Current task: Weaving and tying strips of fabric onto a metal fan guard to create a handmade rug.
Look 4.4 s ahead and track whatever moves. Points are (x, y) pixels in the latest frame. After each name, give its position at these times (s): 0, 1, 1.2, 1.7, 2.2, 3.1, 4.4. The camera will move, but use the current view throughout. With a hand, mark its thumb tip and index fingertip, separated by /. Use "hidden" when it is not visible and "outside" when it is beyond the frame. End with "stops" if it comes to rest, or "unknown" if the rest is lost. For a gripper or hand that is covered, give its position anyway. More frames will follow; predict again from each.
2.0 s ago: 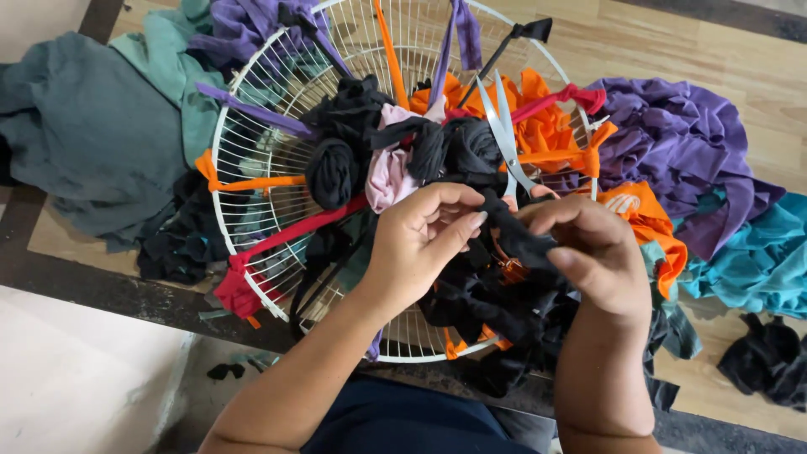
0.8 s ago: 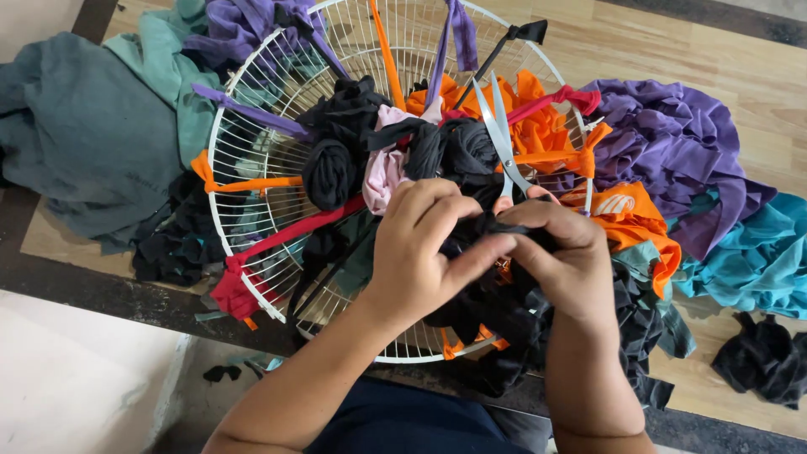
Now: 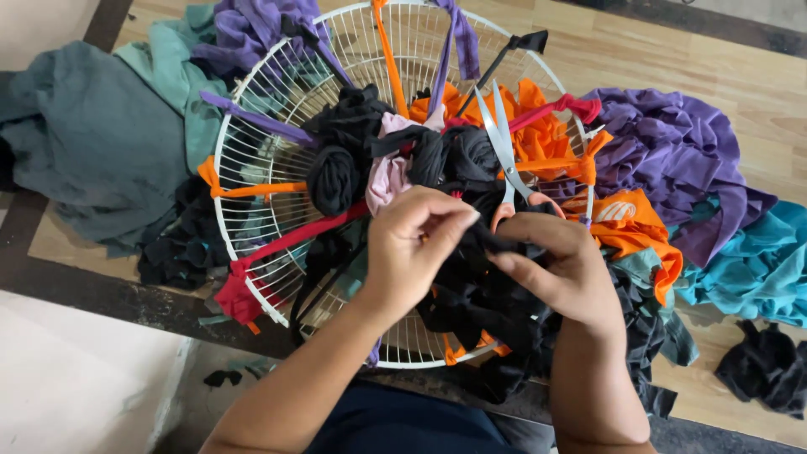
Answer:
long black fabric strip: (489, 242) (498, 236) (495, 236) (507, 269) (490, 267) (496, 261) (497, 245)
left hand: (467, 212)/(465, 208) (509, 257)/(483, 236) (494, 245)/(484, 229) (488, 254)/(485, 256) (495, 249)/(484, 241) (494, 252)/(483, 250) (486, 222)/(474, 229)
right hand: (499, 259)/(506, 261) (506, 246)/(510, 249) (505, 250)/(503, 250) (537, 290)/(532, 294) (494, 272)/(502, 257) (495, 271)/(500, 267) (502, 242)/(498, 237)

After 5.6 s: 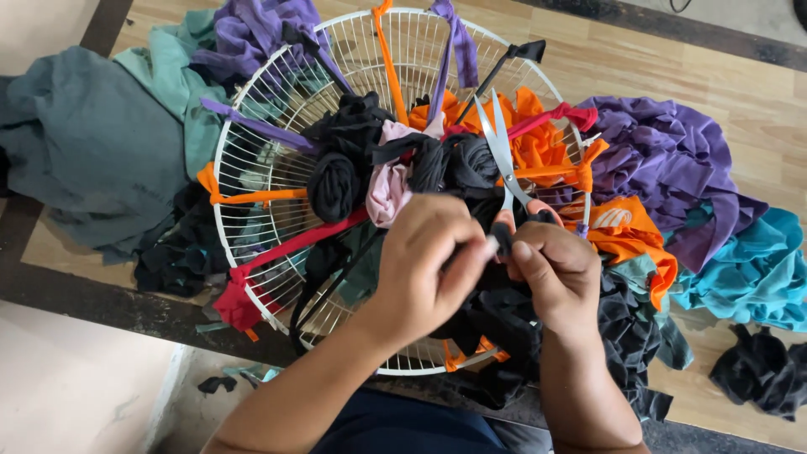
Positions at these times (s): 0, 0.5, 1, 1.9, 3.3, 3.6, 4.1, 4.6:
long black fabric strip: (502, 246) (498, 251) (486, 256) (488, 273) (478, 273) (476, 260) (485, 258) (518, 252)
left hand: (491, 241)/(473, 236) (478, 245)/(474, 245) (480, 238)/(474, 238) (498, 241)/(477, 258) (472, 245)/(459, 251) (472, 231)/(462, 242) (480, 240)/(472, 242) (512, 273)/(495, 252)
right hand: (515, 246)/(512, 266) (519, 251)/(506, 256) (494, 255)/(498, 259) (495, 285)/(507, 272) (492, 292)/(497, 280) (480, 269)/(489, 252) (498, 269)/(504, 265) (542, 239)/(536, 266)

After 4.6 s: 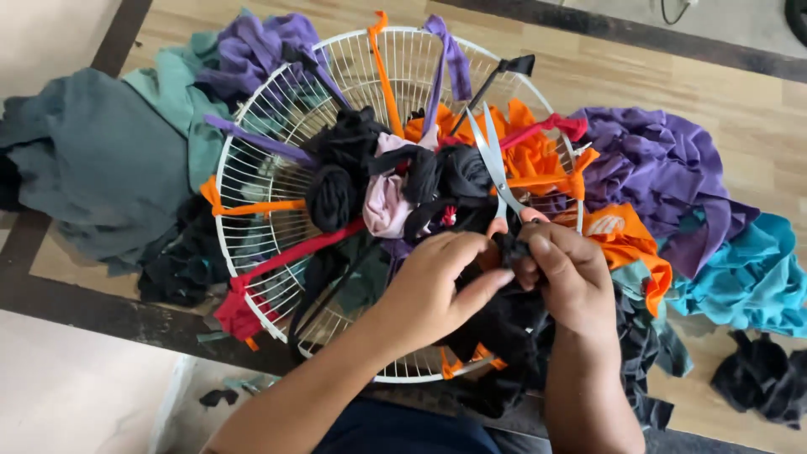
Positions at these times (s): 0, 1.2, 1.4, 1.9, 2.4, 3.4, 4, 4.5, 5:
long black fabric strip: (509, 252) (511, 256) (511, 252) (502, 256) (502, 272) (510, 265) (503, 250) (496, 243) (496, 259)
left hand: (503, 273)/(487, 252) (497, 259)/(498, 240) (491, 256)/(493, 251) (515, 269)/(475, 254) (502, 271)/(485, 281) (511, 279)/(496, 257) (487, 262)/(487, 244) (504, 264)/(482, 242) (477, 255)/(472, 248)
right hand: (532, 239)/(527, 266) (533, 238)/(507, 252) (520, 257)/(517, 241) (507, 263)/(513, 250) (533, 272)/(515, 280) (525, 250)/(523, 263) (516, 260)/(510, 251) (513, 234)/(512, 258) (525, 263)/(517, 279)

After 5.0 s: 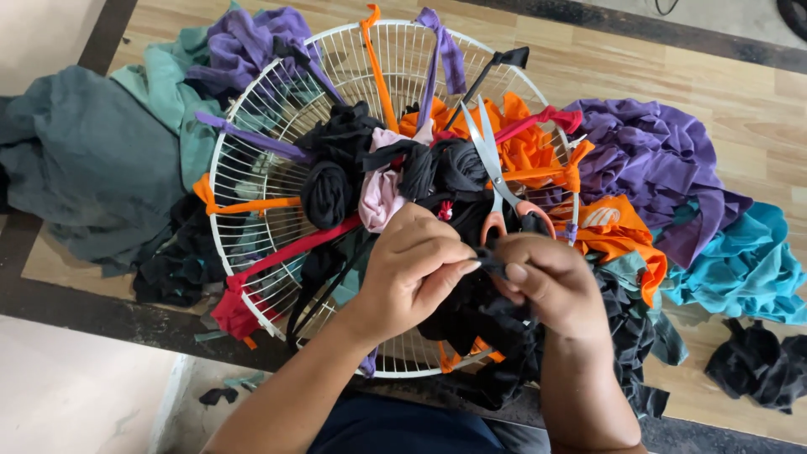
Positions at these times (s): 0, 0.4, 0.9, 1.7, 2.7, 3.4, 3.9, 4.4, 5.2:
long black fabric strip: (492, 265) (491, 245) (486, 254) (501, 270) (492, 260) (524, 256) (499, 251) (490, 218) (472, 222)
left hand: (473, 262)/(468, 255) (491, 261)/(483, 245) (486, 259)/(478, 258) (462, 242)/(467, 257) (481, 240)/(471, 256) (499, 274)/(497, 258) (464, 263)/(458, 260) (424, 227)/(450, 221) (221, 177)/(258, 179)
right hand: (521, 269)/(513, 285) (504, 256)/(508, 243) (495, 267)/(498, 251) (524, 283)/(521, 269) (522, 267)/(514, 261) (573, 233)/(565, 227) (541, 255)/(534, 236) (538, 265)/(530, 235) (641, 228)/(637, 205)

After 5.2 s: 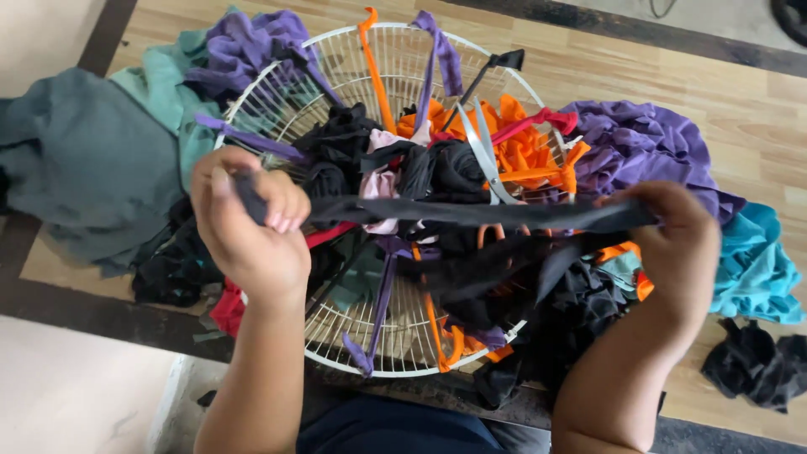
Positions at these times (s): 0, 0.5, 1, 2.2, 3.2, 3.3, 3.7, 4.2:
long black fabric strip: (467, 217) (530, 245) (505, 209) (461, 273) (498, 255) (500, 262) (500, 260) (422, 237)
left hand: (213, 173)/(251, 176) (522, 278)/(508, 234) (400, 217)/(398, 215) (476, 238)/(497, 239) (484, 269)/(469, 251) (479, 269)/(467, 258) (508, 264)/(498, 241) (371, 167)/(395, 176)
right hand: (635, 222)/(630, 199) (537, 260)/(530, 208) (655, 208)/(651, 190) (469, 281)/(457, 291) (532, 271)/(524, 258) (548, 276)/(539, 259) (498, 255)/(510, 202) (439, 285)/(448, 285)

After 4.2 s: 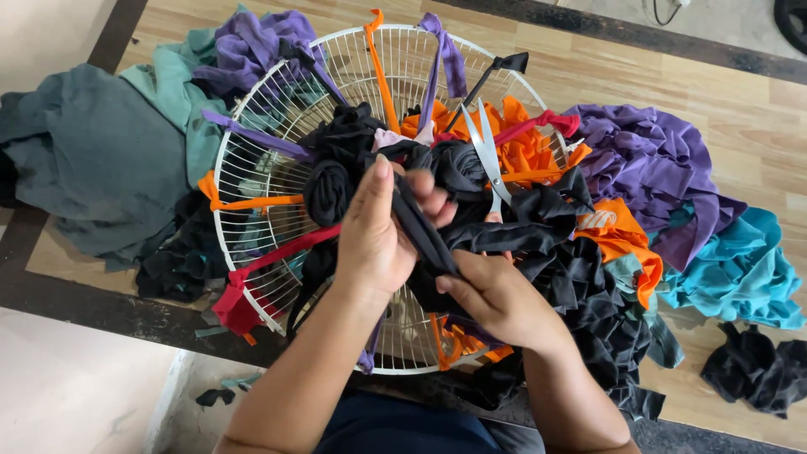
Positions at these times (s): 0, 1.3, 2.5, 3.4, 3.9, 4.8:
long black fabric strip: (426, 237) (492, 232) (489, 237) (451, 214) (466, 227) (484, 253)
left hand: (377, 168)/(401, 176) (500, 249)/(507, 220) (485, 235)/(484, 221) (443, 199)/(448, 156) (452, 208)/(476, 185) (474, 269)/(503, 207)
right hand: (442, 284)/(451, 285) (509, 226)/(525, 208) (497, 246)/(502, 222) (446, 277)/(439, 239) (488, 268)/(488, 241) (491, 271)/(497, 241)

